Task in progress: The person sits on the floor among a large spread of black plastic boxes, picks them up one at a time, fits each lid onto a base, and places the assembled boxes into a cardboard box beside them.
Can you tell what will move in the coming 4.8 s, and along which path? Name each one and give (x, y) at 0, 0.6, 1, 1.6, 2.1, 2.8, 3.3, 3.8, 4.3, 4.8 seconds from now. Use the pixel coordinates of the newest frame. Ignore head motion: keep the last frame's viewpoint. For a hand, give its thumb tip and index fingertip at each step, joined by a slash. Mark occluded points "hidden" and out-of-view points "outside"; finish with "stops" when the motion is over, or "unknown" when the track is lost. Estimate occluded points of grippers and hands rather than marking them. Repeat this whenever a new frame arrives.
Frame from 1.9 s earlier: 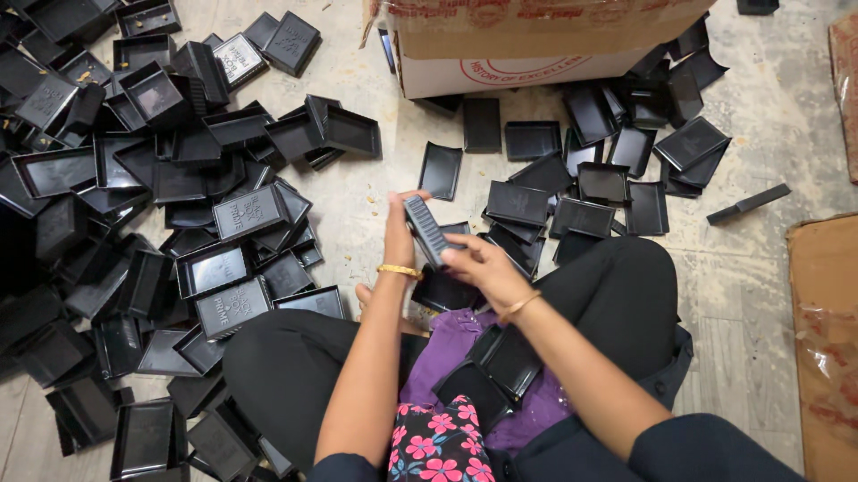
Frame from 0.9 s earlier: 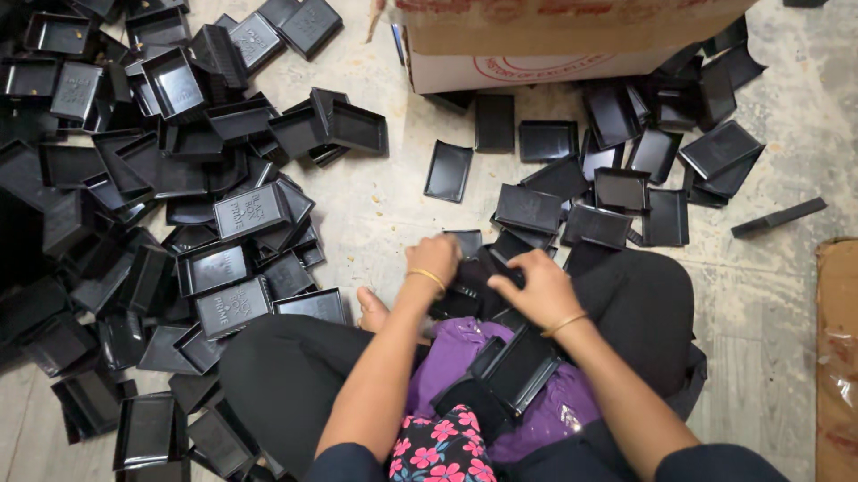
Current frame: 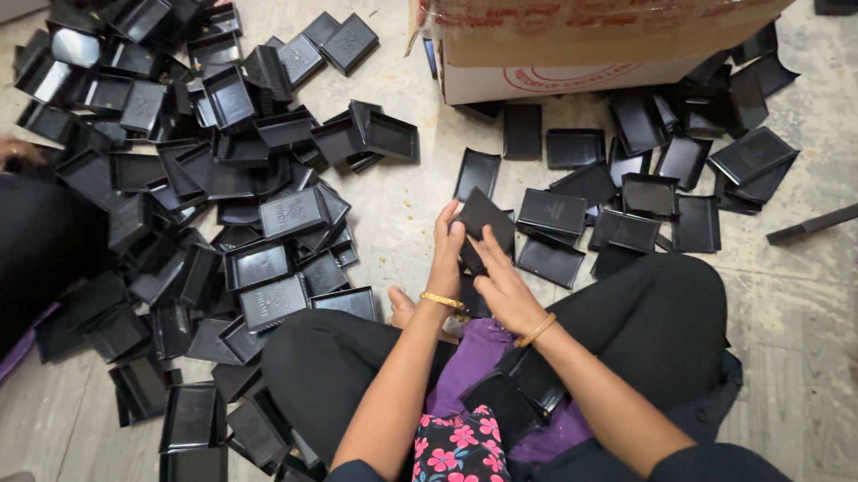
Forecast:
black plastic box base: (471, 248) (446, 230) (454, 242) (464, 249) (466, 254) (492, 144) hidden hidden hidden hidden
black plastic box lid: (485, 222) (433, 246) (485, 232) (495, 232) (475, 253) (494, 138) hidden hidden hidden hidden
embossed black plastic lid: (294, 213) (294, 213) (294, 213) (294, 213) (294, 213) (294, 213) (294, 213) (414, 154) (443, 154) hidden
embossed black plastic lid: (275, 301) (275, 301) (275, 301) (275, 301) (275, 301) (275, 301) (275, 301) (360, 158) (381, 159) hidden
black plastic box half: hidden hidden hidden (189, 411) (189, 411) (189, 411) (189, 411) (189, 411) (189, 411) (220, 378)
black plastic box half: hidden hidden hidden (133, 322) (133, 322) (133, 322) (133, 322) (133, 322) (142, 260) hidden
black plastic box half: hidden hidden hidden (140, 387) (140, 387) (140, 387) (140, 387) (140, 387) (153, 357) (183, 307)
left hand: (458, 225)/(455, 202) (406, 204)/(416, 202) (438, 204)/(456, 200) (433, 206)/(472, 203) (441, 207)/(475, 211) (380, 204)/(394, 206) (301, 333)/(230, 339) (398, 203)/(397, 174) (266, 262)/(226, 257) (241, 317)/(194, 316)
right hand: (478, 282)/(472, 239) (480, 241)/(485, 221) (494, 265)/(495, 233) (486, 264)/(506, 238) (470, 283)/(485, 239) (525, 172)/(524, 167) (478, 290)/(476, 236) (502, 285)/(492, 243) (510, 284)/(500, 241) (504, 271)/(493, 231)

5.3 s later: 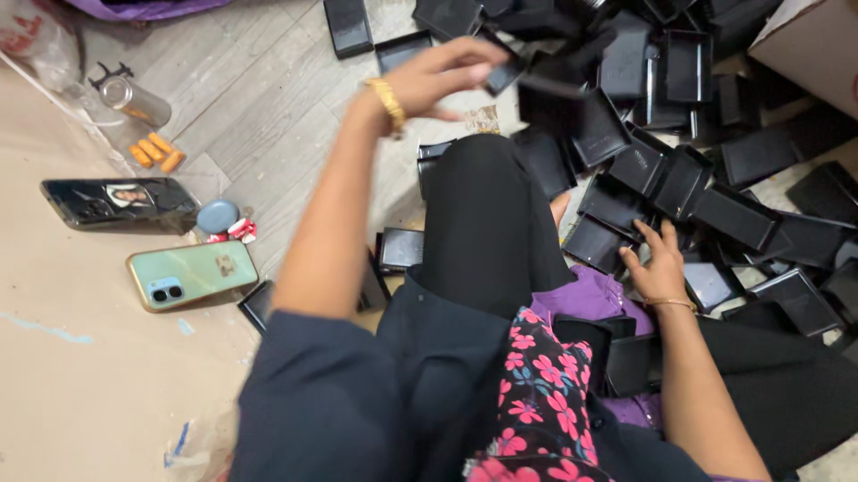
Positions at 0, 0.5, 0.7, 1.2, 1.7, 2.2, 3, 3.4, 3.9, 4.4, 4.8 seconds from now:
black plastic box half: (257, 305) (257, 305) (257, 305) (262, 296) (452, 91) hidden hidden hidden hidden hidden hidden
black plastic box half: (309, 341) (309, 341) (309, 341) (314, 332) (441, 127) hidden hidden hidden hidden hidden hidden
black plastic box half: (401, 249) (407, 184) (453, 47) hidden hidden hidden hidden hidden hidden hidden hidden
black plastic box half: (374, 284) (365, 217) (436, 94) hidden hidden hidden hidden hidden hidden hidden hidden
glossy black plastic box half: hidden hidden hidden hidden hidden hidden (540, 107) (678, 166) stops
black plastic box half: hidden hidden hidden hidden hidden hidden hidden hidden hidden (794, 446) outside
black plastic box half: hidden hidden hidden hidden hidden hidden (841, 293) (752, 239) hidden hidden hidden
left hand: (460, 86)/(472, 66) (420, 201)/(393, 158) (480, 92)/(448, 48) (310, 309)/(304, 278) (434, 59)/(415, 49) (414, 201)/(399, 199) (517, 104)/(535, 74) (574, 155)/(599, 129) (581, 174)/(594, 168) (575, 173)/(585, 167) (576, 174)/(586, 168)
right hand: (615, 244)/(634, 209) (621, 234)/(636, 203) (627, 233)/(640, 204) (630, 232)/(639, 206) (623, 231)/(634, 205) (612, 234)/(628, 216) (823, 286)/outside (735, 270)/(748, 259) (711, 418)/(729, 400) (736, 422)/(773, 410) (753, 441)/(764, 426)

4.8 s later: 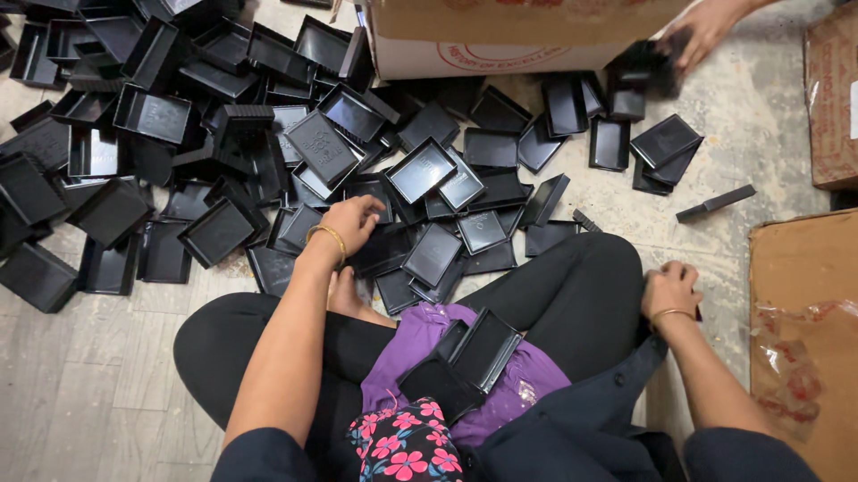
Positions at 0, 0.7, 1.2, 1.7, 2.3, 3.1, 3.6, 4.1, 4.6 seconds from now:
black plastic box lid: hidden (371, 204) (371, 204) (384, 199) (389, 236) (386, 240) hidden hidden hidden
black plastic box base: (586, 222) (586, 222) (561, 208) (553, 209) (400, 229) (382, 251) hidden hidden hidden
black plastic box lid: hidden hidden hidden hidden (410, 183) (410, 183) (410, 183) (423, 185) (391, 216)
black plastic box base: hidden hidden hidden hidden hidden hidden (406, 241) (399, 236) (378, 224)
black plastic box half: (689, 303) (564, 178) (489, 171) stops
left hand: (375, 218)/(379, 207) (347, 202)/(351, 193) (359, 230)/(364, 219) (350, 210)/(351, 180) (353, 197)/(386, 188) (336, 196)/(357, 210) (390, 230)/(385, 212) (378, 206)/(382, 203) (336, 183)/(379, 178)
right hand: (645, 292)/(643, 276) (623, 178)/(634, 155) (550, 220)/(549, 203) (564, 211)/(566, 190) (393, 260)/(422, 211) (396, 273)/(413, 250) (420, 191)/(440, 143) (426, 221)/(455, 191) (391, 256)/(411, 215)

